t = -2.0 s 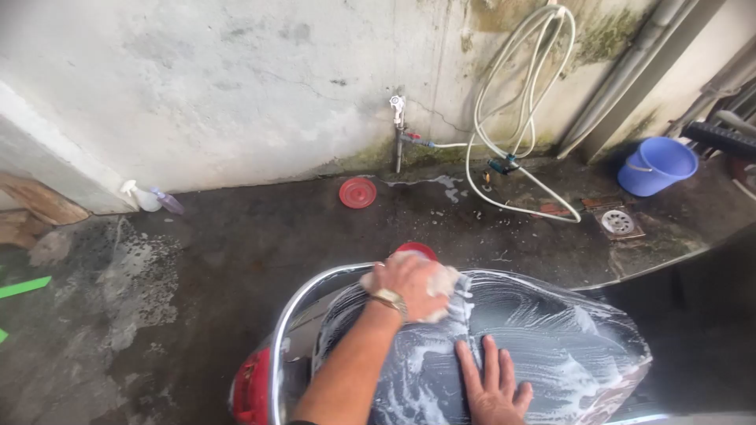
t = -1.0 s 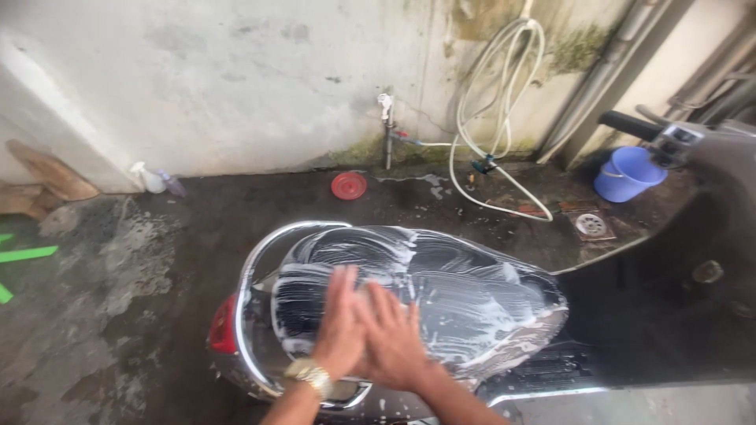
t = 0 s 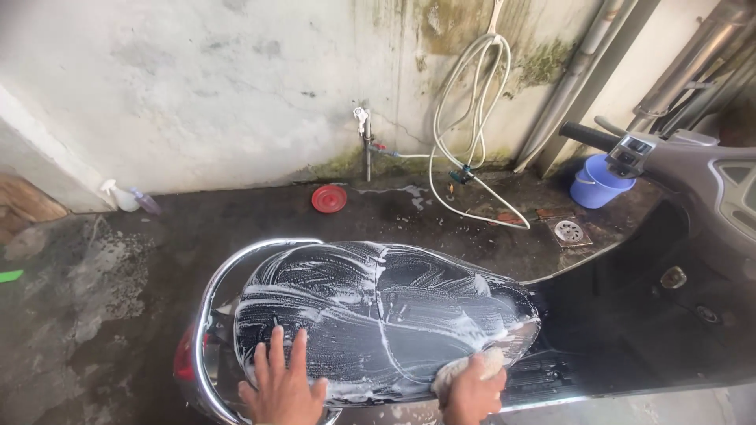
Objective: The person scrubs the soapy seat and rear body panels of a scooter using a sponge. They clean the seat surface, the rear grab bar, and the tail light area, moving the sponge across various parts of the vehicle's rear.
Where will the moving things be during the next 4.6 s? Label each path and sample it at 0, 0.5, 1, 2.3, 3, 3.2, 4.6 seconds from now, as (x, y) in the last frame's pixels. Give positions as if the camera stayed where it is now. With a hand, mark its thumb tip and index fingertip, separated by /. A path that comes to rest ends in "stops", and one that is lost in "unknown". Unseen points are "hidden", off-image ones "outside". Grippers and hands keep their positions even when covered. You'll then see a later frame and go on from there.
beige soapy sponge cloth: (468, 371) (428, 362) (491, 340) (273, 268) (487, 294) (512, 315) (474, 328)
left hand: (326, 381)/(300, 329) (390, 387)/(338, 315) (386, 401)/(340, 305) (348, 353)/(349, 303) (372, 376)/(351, 299) (376, 393)/(348, 302) (386, 398)/(350, 303)
right hand: (423, 351)/(460, 357) (412, 355)/(441, 344) (491, 325)/(520, 330) (274, 262)/(284, 251) (457, 296)/(478, 287) (516, 302)/(538, 308) (461, 327)/(488, 314)

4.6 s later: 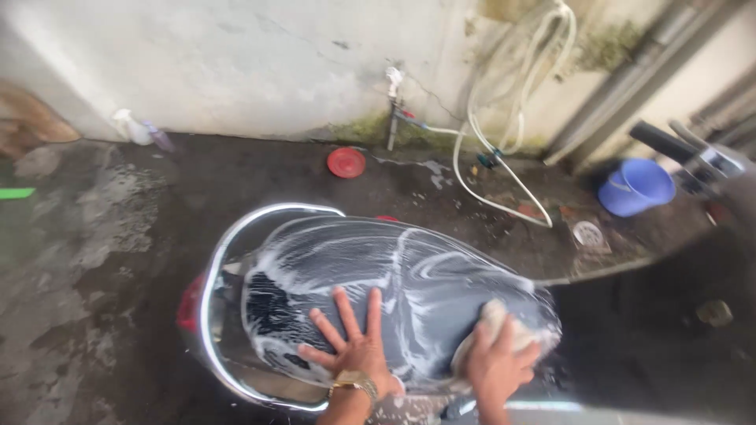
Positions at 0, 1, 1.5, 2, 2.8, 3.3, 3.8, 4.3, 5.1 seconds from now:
beige soapy sponge cloth: (494, 331) (237, 229) (218, 378) (345, 381) (246, 320) (263, 268) (325, 239) (367, 367) (451, 353)
right hand: (480, 328)/(510, 318) (208, 218)/(237, 211) (217, 420)/(201, 401) (337, 415)/(328, 380) (215, 340)/(225, 316) (242, 248)/(260, 228) (299, 239)/(315, 223) (346, 401)/(323, 391) (464, 341)/(491, 340)

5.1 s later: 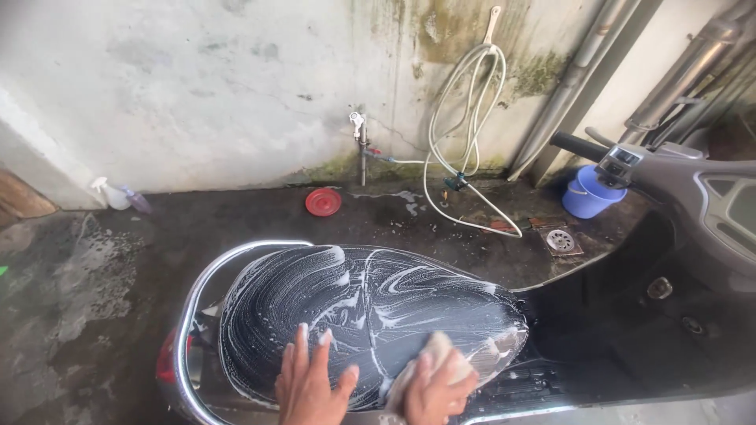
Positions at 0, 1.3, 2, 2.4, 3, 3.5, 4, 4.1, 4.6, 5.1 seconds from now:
beige soapy sponge cloth: (432, 366) (404, 269) (383, 315) (427, 340) (506, 345) (440, 370) (438, 327) (432, 320) (344, 267) (253, 273)
left hand: (351, 366)/(325, 330) (319, 365)/(321, 327) (364, 396)/(316, 314) (368, 398)/(317, 315) (369, 396)/(320, 314) (372, 397)/(320, 315) (366, 396)/(318, 313) (362, 394)/(316, 312) (362, 391)/(317, 317) (322, 349)/(314, 318)
right hand: (441, 352)/(469, 348) (370, 240)/(403, 243) (377, 349)/(368, 286) (400, 347)/(435, 324) (493, 327)/(515, 339) (410, 365)/(456, 352) (414, 333)/(430, 308) (410, 318)/(432, 304) (319, 277)/(337, 253) (229, 278)/(248, 251)

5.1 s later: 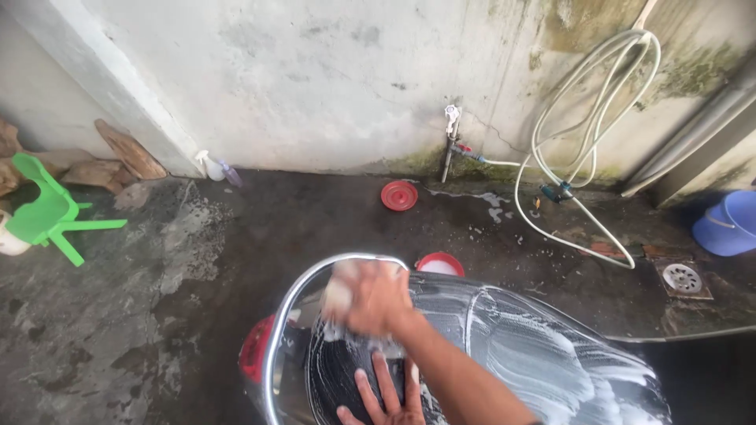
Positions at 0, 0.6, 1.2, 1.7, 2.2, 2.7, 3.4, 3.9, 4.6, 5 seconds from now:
beige soapy sponge cloth: (348, 293) (567, 320) (499, 382) (493, 382) (472, 391) (544, 369) (410, 279) (582, 339) outside outside
left hand: (413, 390)/(410, 358) (421, 388)/(417, 352) outside/(415, 351) outside/(415, 351) outside/(414, 352) outside/(415, 351) outside/(410, 367) outside/(413, 352) outside/(414, 352) outside/(415, 356)
right hand: (327, 299)/(344, 265) (541, 295)/(569, 318) (487, 396)/(506, 351) (482, 368)/(503, 336) outside/(459, 348) (501, 369)/(528, 336) (386, 278)/(409, 268) (541, 289)/(570, 301) outside outside/(545, 423)

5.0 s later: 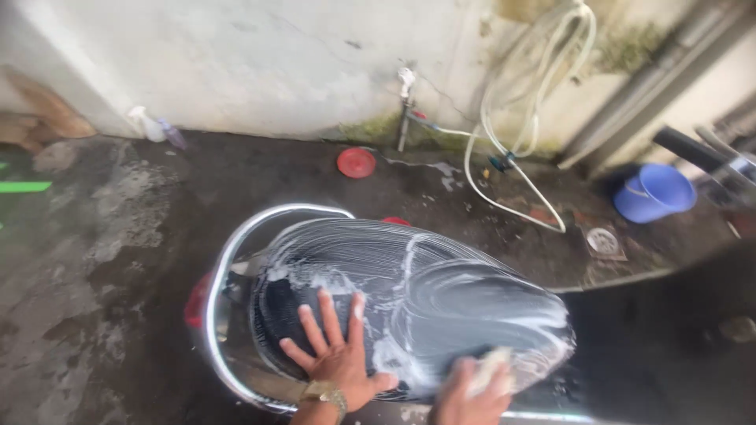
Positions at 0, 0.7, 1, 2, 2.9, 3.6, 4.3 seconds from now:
beige soapy sponge cloth: (487, 373) (294, 342) (270, 228) (339, 216) (467, 300) (531, 359) (423, 354)
left hand: (394, 375)/(355, 293) (187, 351)/(192, 329) (258, 346)/(239, 317) (357, 329)/(352, 301) (404, 387)/(353, 295) (407, 384)/(355, 291) (338, 342)/(333, 308)
right hand: (438, 360)/(466, 343) (290, 410)/(270, 393) (235, 244)/(262, 220) (313, 226)/(339, 209) (438, 318)/(458, 293) (535, 343)/(547, 350) (396, 367)/(411, 352)

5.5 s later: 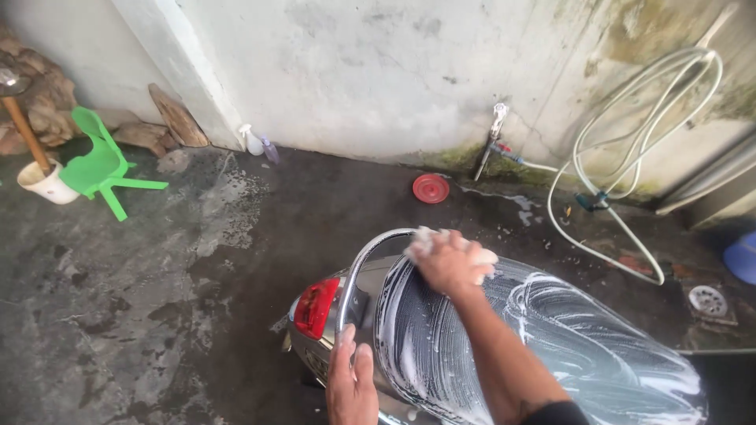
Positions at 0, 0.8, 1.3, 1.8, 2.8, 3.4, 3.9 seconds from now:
beige soapy sponge cloth: (439, 250) (515, 372) (686, 421) (533, 404) outside (452, 255) (577, 310)
left hand: (364, 353)/(353, 330) (453, 397)/(432, 335) outside/(490, 347) (462, 385)/(482, 350) (389, 368)/(371, 340) (341, 356)/(334, 337) (464, 392)/(427, 326)
right hand: (415, 260)/(420, 246) (501, 392)/(507, 357) (691, 407)/outside (515, 404)/(550, 391) outside (420, 270)/(441, 244) (541, 289)/(556, 281)

